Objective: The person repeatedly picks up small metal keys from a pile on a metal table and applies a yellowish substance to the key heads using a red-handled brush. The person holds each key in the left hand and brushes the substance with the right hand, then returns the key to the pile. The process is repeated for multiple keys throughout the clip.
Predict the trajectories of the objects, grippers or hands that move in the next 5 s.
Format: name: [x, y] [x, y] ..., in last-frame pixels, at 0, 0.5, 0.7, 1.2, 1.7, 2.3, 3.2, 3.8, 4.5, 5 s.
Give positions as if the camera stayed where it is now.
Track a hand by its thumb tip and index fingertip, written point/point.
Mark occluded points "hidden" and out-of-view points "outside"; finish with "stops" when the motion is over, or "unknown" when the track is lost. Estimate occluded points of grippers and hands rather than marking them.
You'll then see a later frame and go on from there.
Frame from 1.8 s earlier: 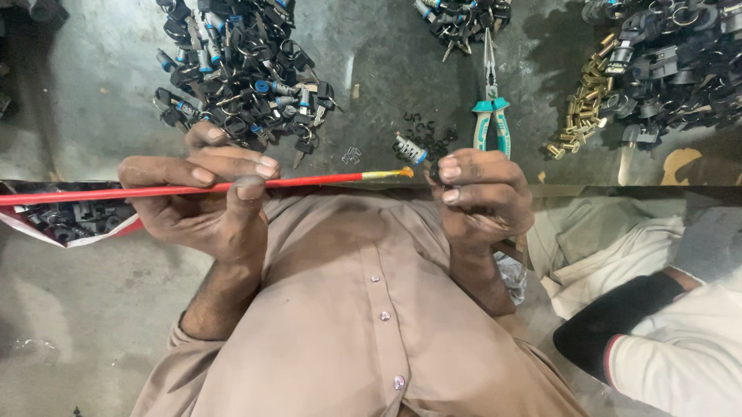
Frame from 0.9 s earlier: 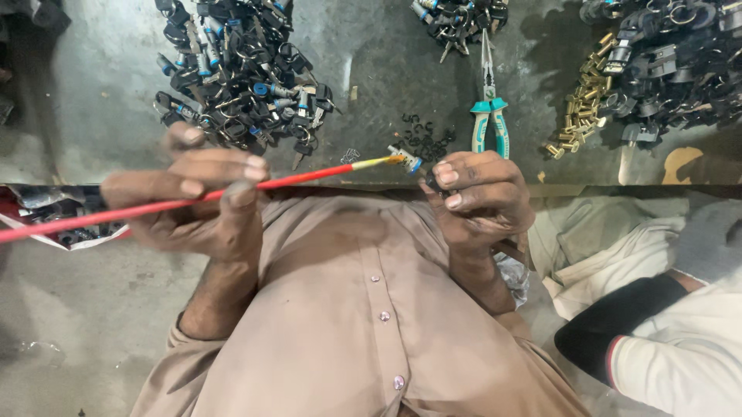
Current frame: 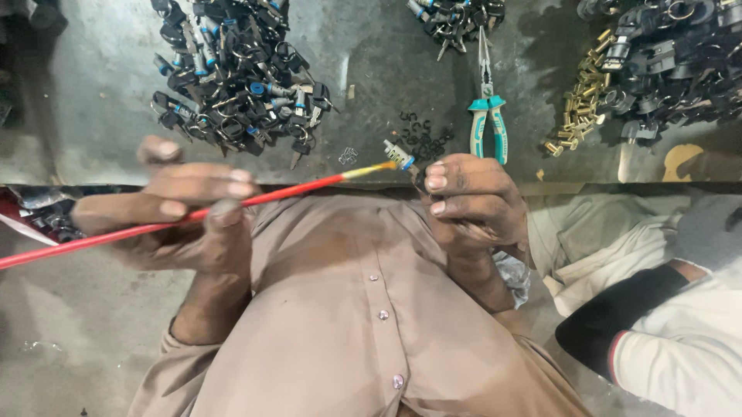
red-handled brush: [195, 215] [196, 225] [197, 225] [162, 217] [167, 196] [170, 193] [133, 182] [133, 179] [145, 140] [253, 116]
lock cylinder with black keys: [415, 170] [418, 170] [417, 169] [425, 164] [472, 145] [484, 113] hidden hidden hidden hidden
lock cylinder with black keys: hidden hidden hidden hidden hidden hidden [289, 90] [290, 93] [304, 117] [323, 172]
left hand: [232, 182]/[158, 196] [246, 187]/[176, 201] [251, 191]/[172, 203] [165, 195]/[93, 206] [158, 183]/[83, 188] [175, 170]/[103, 186] [119, 174]/[80, 195] [134, 170]/[88, 184] [164, 117]/[121, 135] [261, 110]/[215, 110]
right hand: [414, 181]/[442, 204] [421, 180]/[453, 195] [418, 180]/[458, 193] [424, 174]/[460, 189] [477, 156]/[504, 145] [491, 126]/[503, 114] [289, 104]/[301, 79] [281, 109]/[283, 81] [310, 130]/[321, 86] [335, 184]/[387, 132]

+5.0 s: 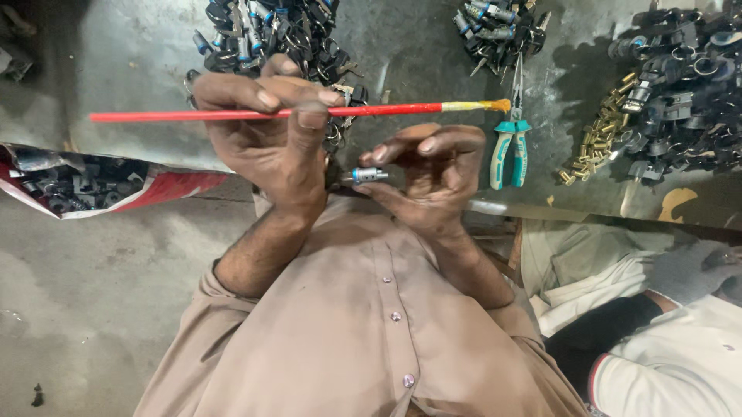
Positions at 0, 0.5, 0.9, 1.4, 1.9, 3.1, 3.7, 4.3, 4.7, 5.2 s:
red-handled brush: [301, 112] [332, 126] [316, 103] [266, 116] [254, 167] [297, 225] [284, 230] [244, 215] [260, 189] [252, 184]
lock cylinder with black keys: [355, 175] [372, 160] [356, 147] [421, 150] [438, 155] [452, 174] [452, 175] [455, 163] [447, 169] [447, 173]
left hand: [314, 108]/[262, 100] [348, 122]/[289, 112] [323, 100]/[275, 95] [273, 112]/[240, 109] [291, 155]/[259, 154] [321, 216]/[301, 218] [314, 228]/[296, 224] [277, 203]/[240, 202] [285, 186]/[246, 177] [280, 180]/[242, 171]
right hand: [363, 188]/[425, 145] [382, 175]/[409, 144] [372, 162]/[385, 141] [412, 149]/[436, 135] [438, 159]/[454, 147] [446, 179]/[471, 182] [449, 183]/[474, 185] [444, 179]/[467, 178] [444, 179]/[481, 185] [445, 183]/[490, 199]

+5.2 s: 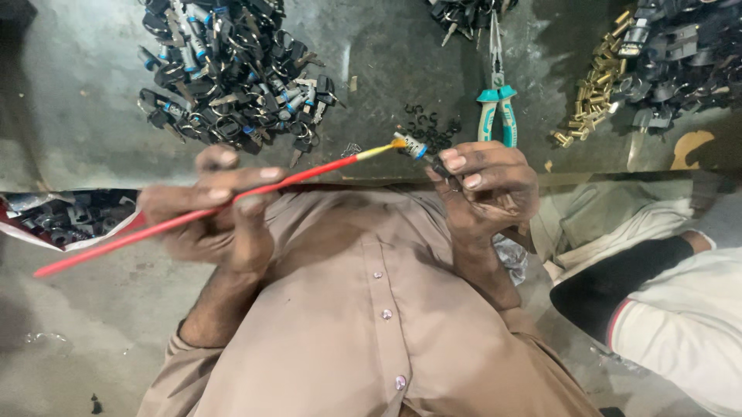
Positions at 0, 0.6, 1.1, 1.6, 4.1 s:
red-handled brush: [223, 204] [224, 208] [213, 229] [220, 225] outside
lock cylinder with black keys: [428, 158] [425, 161] [431, 161] [429, 158] [447, 10]
left hand: [250, 196]/[210, 192] [252, 202]/[210, 197] [248, 204]/[202, 203] [247, 208]/[193, 209] outside
right hand: [428, 168]/[477, 179] [421, 170]/[475, 177] [427, 169]/[482, 176] [425, 168]/[480, 178] [366, 122]/[371, 106]

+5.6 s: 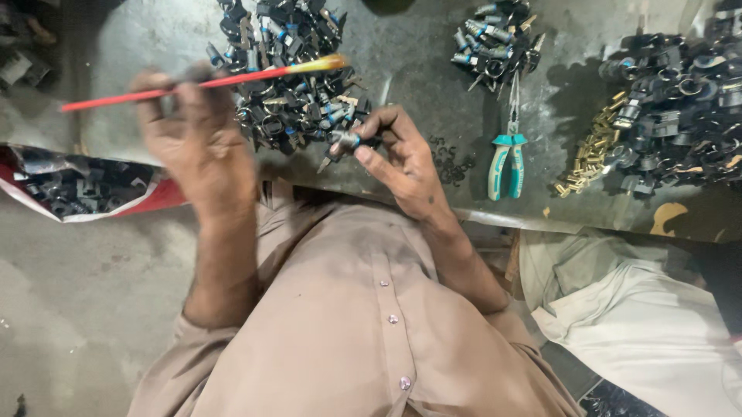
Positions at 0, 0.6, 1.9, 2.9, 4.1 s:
red-handled brush: [206, 85] [325, 92] [274, 227] [278, 242] [281, 245]
lock cylinder with black keys: [354, 142] [348, 183] [442, 173] stops
left hand: [193, 94]/[169, 82] [321, 94]/[296, 85] [300, 210]/[271, 224] [299, 232]/[275, 236] [312, 234]/[293, 238]
right hand: [360, 152]/[367, 134] [354, 188]/[360, 181] [439, 178]/[461, 177] stops

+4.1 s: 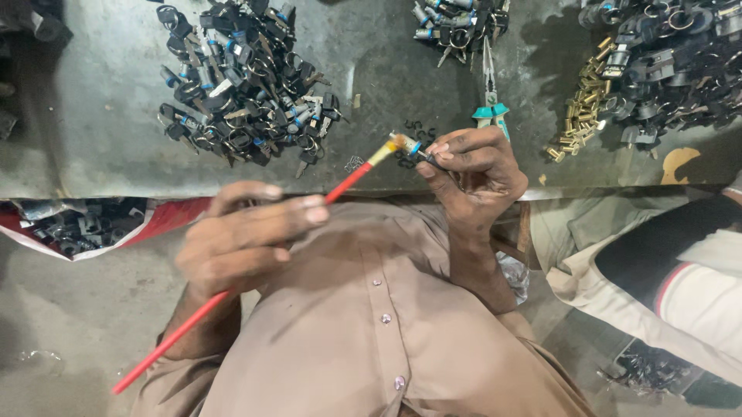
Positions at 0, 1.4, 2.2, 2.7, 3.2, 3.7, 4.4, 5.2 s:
red-handled brush: [260, 263] [242, 241] [262, 252] [232, 263] [186, 245] [152, 220] [163, 205] [161, 200]
lock cylinder with black keys: [425, 154] [438, 151] [438, 153] [441, 153] [470, 72] [438, 39] stops
left hand: [289, 247]/[272, 253] [283, 221]/[247, 239] [282, 245]/[264, 254] [273, 250]/[253, 255] [230, 205]/[199, 231] [171, 200]/[117, 225] [188, 186]/[141, 208] [179, 182]/[137, 206]
right hand: [419, 165]/[442, 163] [445, 158]/[485, 147] [443, 162]/[487, 153] [447, 159]/[492, 155] [473, 72]/[501, 73] [332, 131]/[323, 98] [327, 138]/[336, 102] [347, 139]/[339, 111]

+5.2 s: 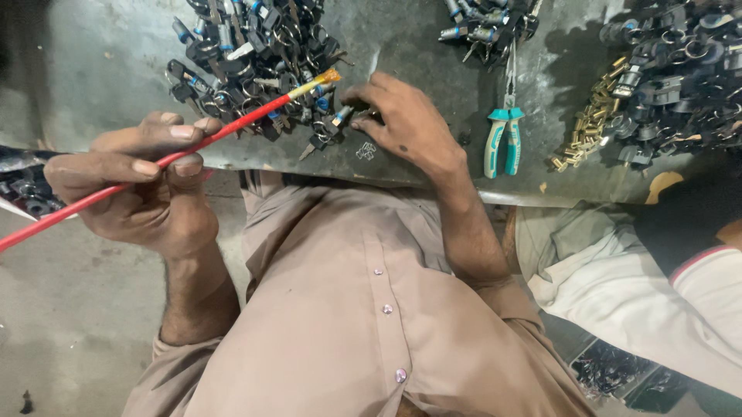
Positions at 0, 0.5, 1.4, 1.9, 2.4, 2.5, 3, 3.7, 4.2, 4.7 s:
red-handled brush: [165, 162] [120, 183] [136, 160] [138, 163] [202, 210] [212, 219] [228, 240] [196, 251] [185, 264] [154, 214]
lock cylinder with black keys: [335, 123] [333, 130] [329, 129] [385, 109] [411, 132] [414, 134] [418, 143] [416, 142] [417, 146] [433, 133]
left hand: [188, 144]/[137, 165] [152, 162]/[94, 179] [150, 147]/[98, 167] [160, 153]/[106, 167] [237, 193]/[187, 203] [249, 197]/[198, 210] [269, 215]/[225, 235] [255, 208]/[206, 230] [268, 207]/[253, 232] [203, 192]/[132, 210]

